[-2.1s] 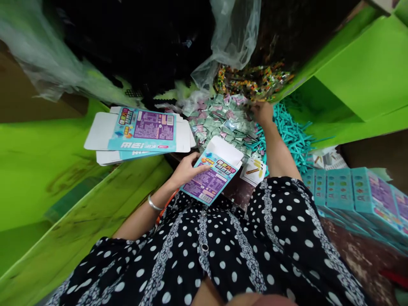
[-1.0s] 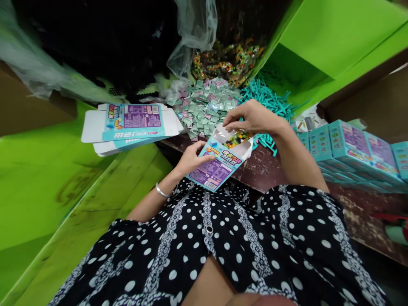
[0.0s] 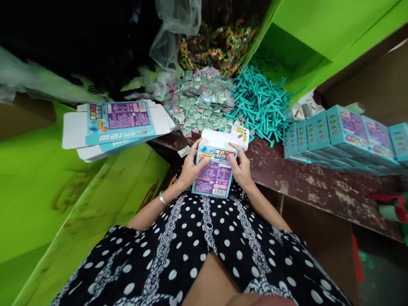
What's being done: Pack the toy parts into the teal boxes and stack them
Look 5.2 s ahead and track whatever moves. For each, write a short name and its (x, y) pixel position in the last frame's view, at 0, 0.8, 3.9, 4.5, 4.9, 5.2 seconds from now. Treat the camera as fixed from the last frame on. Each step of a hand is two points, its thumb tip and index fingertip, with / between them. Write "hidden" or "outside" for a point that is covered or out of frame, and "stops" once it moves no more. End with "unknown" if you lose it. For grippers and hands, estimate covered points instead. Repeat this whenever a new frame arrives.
teal toy box: (214, 168) (228, 179) (373, 132) stops
teal toy box: (119, 122) (119, 122) (196, 177) (216, 152) (211, 165) (208, 169)
left hand: (209, 156)/(203, 141) (217, 150)/(216, 150) (210, 152)/(213, 161) (205, 141)/(196, 124) (197, 138)/(200, 148) (192, 139)/(190, 143)
right hand: (230, 154)/(227, 146) (226, 155)/(218, 155) (222, 188)/(210, 180) (234, 141)/(234, 118) (227, 143)/(221, 148) (221, 143)/(223, 143)

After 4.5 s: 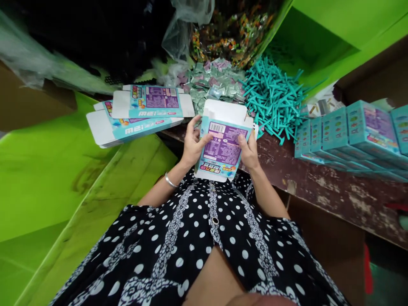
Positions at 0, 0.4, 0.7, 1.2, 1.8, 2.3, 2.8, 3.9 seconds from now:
teal toy box: (222, 144) (216, 158) (213, 160) (202, 163) (202, 164) (216, 153) (204, 162) (204, 152)
left hand: (211, 133)/(204, 116) (204, 130)/(207, 141) (199, 131)/(197, 135) (201, 137)/(198, 137) (197, 144)/(200, 148) (209, 149)/(201, 125) (204, 157)/(198, 154) (207, 144)/(198, 147)
right hand: (241, 134)/(243, 111) (234, 137)/(228, 142) (228, 137)/(231, 137) (209, 136)/(205, 140) (214, 148)/(205, 145) (229, 159)/(228, 148) (243, 145)/(247, 133) (270, 129)/(276, 135)

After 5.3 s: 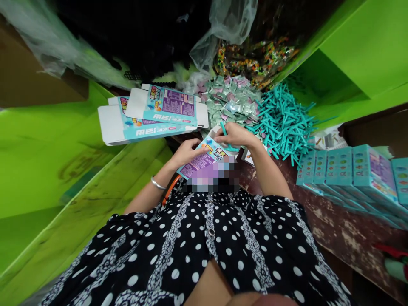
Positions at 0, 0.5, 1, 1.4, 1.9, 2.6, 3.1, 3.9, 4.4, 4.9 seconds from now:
teal toy box: (207, 159) (210, 156) (206, 164) (208, 156) (220, 157) (214, 156) (219, 155) (229, 175) (233, 189) (247, 204)
black plastic grid: hidden hidden hidden (200, 59) (227, 129) hidden hidden hidden hidden hidden
bag of colorful beads: hidden hidden hidden hidden hidden (265, 67) (259, 102) hidden hidden hidden
left hand: (211, 149)/(203, 150) (212, 146)/(205, 149) (214, 146)/(208, 151) (211, 144)/(205, 149) (217, 142)/(212, 145) (212, 145)/(209, 148) (217, 143)/(211, 146) (226, 160)/(221, 151) (221, 161)/(217, 155) (226, 160)/(218, 158)
right hand: (214, 140)/(218, 142) (212, 102)/(216, 107) (165, 40)/(169, 53) (213, 25)/(213, 30) (239, 122)/(245, 122) (258, 86)/(259, 89) (271, 96)/(281, 88) (239, 158)/(253, 167) (244, 170)/(239, 169) (242, 177)/(247, 174)

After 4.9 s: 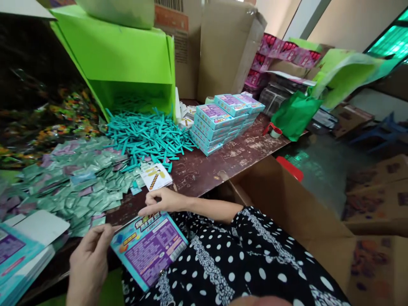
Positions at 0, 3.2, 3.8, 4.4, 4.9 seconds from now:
teal toy box: (150, 247) (146, 157) stops
teal toy box: (16, 251) (146, 246) (145, 209) (160, 228) (162, 226)
right hand: (136, 227)/(152, 208) (133, 265)/(131, 264) (128, 208)/(116, 182) (119, 218)/(134, 205) (102, 234)/(104, 235)

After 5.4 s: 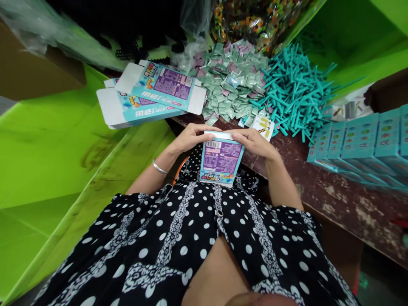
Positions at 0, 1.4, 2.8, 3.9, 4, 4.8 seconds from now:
teal toy box: (221, 159) (220, 145) (210, 151) (208, 143) stops
left hand: (217, 138)/(220, 131) (212, 151)/(207, 122) (217, 143)/(212, 138) (213, 132)/(206, 131) (214, 132)/(206, 131) (215, 130)/(211, 130)
right hand: (230, 135)/(220, 136) (246, 154)/(242, 146) (242, 131)/(242, 135) (269, 108)/(265, 111) (295, 118)/(294, 119) (254, 43)/(251, 46)

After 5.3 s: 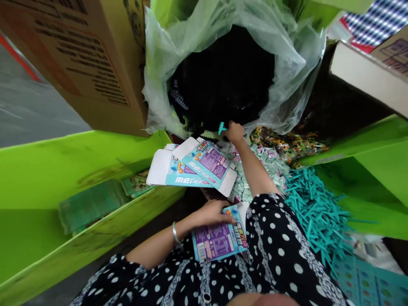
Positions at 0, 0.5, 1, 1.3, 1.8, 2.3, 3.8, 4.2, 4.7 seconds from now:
teal toy box: (221, 235) (237, 227) (253, 237) (250, 238) (238, 229) (236, 228) (245, 260) (246, 269) (249, 276)
teal plastic handle: (222, 129) (328, 223) (348, 240) (271, 222) hidden hidden hidden hidden hidden
black plastic grid: hidden (275, 204) (273, 227) hidden hidden hidden hidden hidden hidden
bag of colorful beads: hidden hidden hidden hidden (308, 156) (308, 168) hidden hidden hidden
left hand: (238, 224)/(232, 214) (243, 217)/(235, 207) (259, 231)/(244, 216) (254, 233)/(242, 216) (243, 219)/(236, 208) (243, 216)/(236, 208) (250, 243)/(244, 211) (248, 246)/(248, 224) (253, 256)/(252, 228)
right hand: (227, 130)/(230, 127) (290, 205)/(284, 196) (302, 246)/(305, 234) (275, 231)/(289, 245) (297, 167)/(293, 163) (325, 168)/(322, 170) (298, 246)/(284, 241) (278, 262)/(270, 237) (268, 259)/(251, 244)

